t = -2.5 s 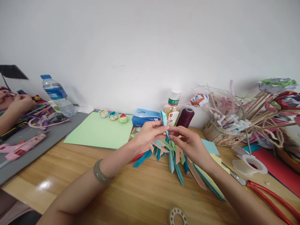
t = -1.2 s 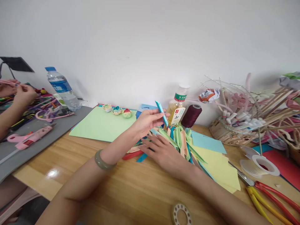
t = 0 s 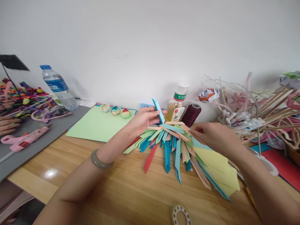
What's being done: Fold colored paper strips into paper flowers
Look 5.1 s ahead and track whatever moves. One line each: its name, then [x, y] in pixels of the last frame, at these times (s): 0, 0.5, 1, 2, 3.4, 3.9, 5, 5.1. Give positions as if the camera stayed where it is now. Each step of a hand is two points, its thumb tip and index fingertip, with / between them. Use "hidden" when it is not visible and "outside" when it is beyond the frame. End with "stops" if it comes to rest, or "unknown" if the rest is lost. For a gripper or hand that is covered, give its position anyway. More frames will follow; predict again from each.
stack of folded blue, pink and green paper strips: [158, 111] [169, 119] [175, 123] [171, 124] [174, 122] [174, 123] [172, 122] [171, 122]
left hand: [164, 112]/[167, 111] [175, 122]/[177, 121] [161, 135]/[161, 139] [158, 136]/[157, 140] [169, 130]/[172, 126] [176, 135]/[174, 133] [178, 127]/[170, 126] [178, 127]/[170, 126]
right hand: [189, 130]/[195, 137] [173, 130]/[175, 127] [177, 131]/[177, 135] [176, 133]/[175, 137] [177, 129]/[176, 132] [177, 129]/[177, 131] [176, 131]/[172, 132] [175, 131]/[171, 132]

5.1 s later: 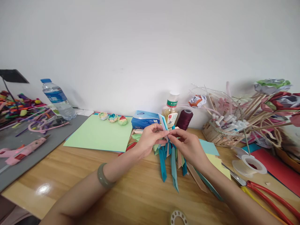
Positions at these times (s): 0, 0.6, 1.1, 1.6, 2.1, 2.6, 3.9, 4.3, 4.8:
stack of folded blue, pink and green paper strips: [164, 127] [165, 127] [165, 125] [152, 116] [148, 114] [155, 119] [167, 133] [159, 166] [159, 188]
left hand: [170, 132]/[164, 131] [172, 131]/[171, 133] [174, 132]/[174, 133] [159, 117]/[160, 120] [154, 112]/[156, 115] [160, 118]/[162, 122] [172, 134]/[169, 141] [165, 174]/[158, 179] [150, 185]/[155, 189]
right hand: [168, 136]/[165, 137] [167, 137]/[166, 141] [168, 135]/[166, 137] [167, 135]/[163, 132] [161, 143]/[160, 148] [173, 131]/[175, 134] [179, 135]/[170, 132] [171, 160]/[168, 163] [173, 184]/[168, 183]

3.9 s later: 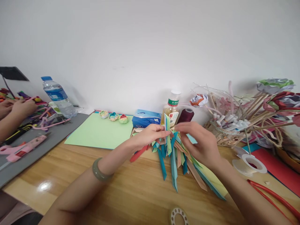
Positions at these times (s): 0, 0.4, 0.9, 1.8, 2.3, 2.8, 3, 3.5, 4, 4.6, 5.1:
stack of folded blue, pink and green paper strips: [168, 131] [160, 165] [160, 186] [154, 189] stops
pile of folded colored paper strips: [169, 151] [169, 151] [169, 151] [162, 139] [164, 143] [163, 146] [168, 151] [167, 146] [163, 147] [157, 148] [157, 148]
left hand: [173, 133]/[170, 139] [165, 172]/[158, 177] [151, 183]/[155, 187] [143, 134]/[145, 129] [146, 126]/[147, 123] [143, 129]/[145, 116] [154, 146]/[166, 131] [160, 153]/[172, 157] [149, 153]/[162, 154] [128, 139]/[138, 140] [156, 132]/[165, 134]
right hand: [180, 134]/[171, 130] [172, 159]/[169, 161] [174, 182]/[169, 181] [176, 142]/[171, 126] [178, 129]/[178, 117] [179, 124]/[175, 116] [189, 146]/[190, 134] [196, 182]/[191, 169] [186, 154]/[181, 147] [192, 160]/[185, 151] [183, 143]/[186, 150]

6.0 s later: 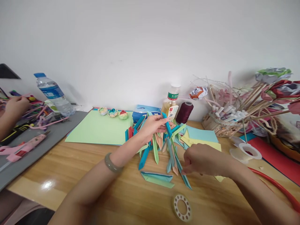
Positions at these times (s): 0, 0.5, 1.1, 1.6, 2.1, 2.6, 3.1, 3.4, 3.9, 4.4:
stack of folded blue and green paper strips: [167, 126] [168, 124] [177, 132] [170, 123] [177, 129] [178, 133] [208, 175] [206, 173] [210, 178] [256, 213]
left hand: [173, 118]/[171, 122] [173, 118]/[173, 120] [185, 131]/[182, 133] [174, 118]/[173, 118] [184, 126]/[181, 128] [188, 132]/[186, 135] [213, 177]/[212, 179] [208, 184]/[208, 185] [217, 191]/[214, 191] outside
right hand: [185, 169]/[198, 173] [189, 136]/[192, 144] [180, 136]/[184, 142] [183, 146]/[187, 153] [183, 132]/[186, 140] [185, 133]/[184, 130] [216, 171]/[203, 163] [235, 185]/[229, 160] [284, 193]/[264, 160] outside/[241, 209]

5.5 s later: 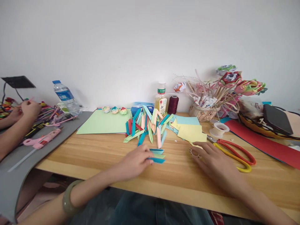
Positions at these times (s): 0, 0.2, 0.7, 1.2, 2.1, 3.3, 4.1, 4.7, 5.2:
stack of folded blue and green paper strips: hidden hidden hidden hidden [140, 136] [150, 109] [151, 111] [158, 114] [156, 114]
left hand: [154, 160]/[154, 164] [156, 169]/[158, 166] [143, 142]/[144, 143] [146, 150]/[145, 149] [135, 137]/[137, 139] [150, 111]/[154, 111] [153, 111]/[156, 111] [159, 116]/[161, 113] [157, 113]/[161, 113]
right hand: [193, 156]/[188, 152] [181, 155]/[176, 152] [172, 140]/[167, 141] [158, 154]/[157, 150] [167, 132]/[166, 135] [168, 134]/[165, 136] [168, 118]/[167, 120] [161, 128]/[157, 119] [162, 127]/[156, 124]

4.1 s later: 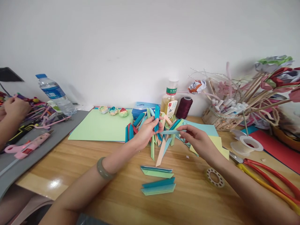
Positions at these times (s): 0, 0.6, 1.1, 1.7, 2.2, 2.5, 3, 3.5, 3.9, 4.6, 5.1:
stack of folded blue and green paper strips: [157, 118] [167, 124] [164, 125] [155, 121] [156, 120] [162, 124] [178, 137] [176, 137] [176, 140] [179, 132] [178, 132]
left hand: [159, 119]/[164, 119] [168, 127]/[171, 124] [166, 123]/[171, 124] [157, 118]/[161, 119] [160, 119]/[164, 120] [166, 124]/[171, 127] [182, 141]/[189, 143] [179, 143]/[177, 145] [178, 144]/[173, 151] [176, 132]/[181, 128] [171, 128]/[177, 130]
right hand: [180, 130]/[177, 131] [170, 143]/[165, 132] [172, 145]/[164, 140] [175, 143]/[171, 140] [194, 125]/[190, 126] [197, 124]/[196, 125] [184, 129]/[184, 130] [186, 133]/[182, 124] [182, 139]/[175, 132] [186, 132]/[184, 132] [183, 135]/[181, 134]

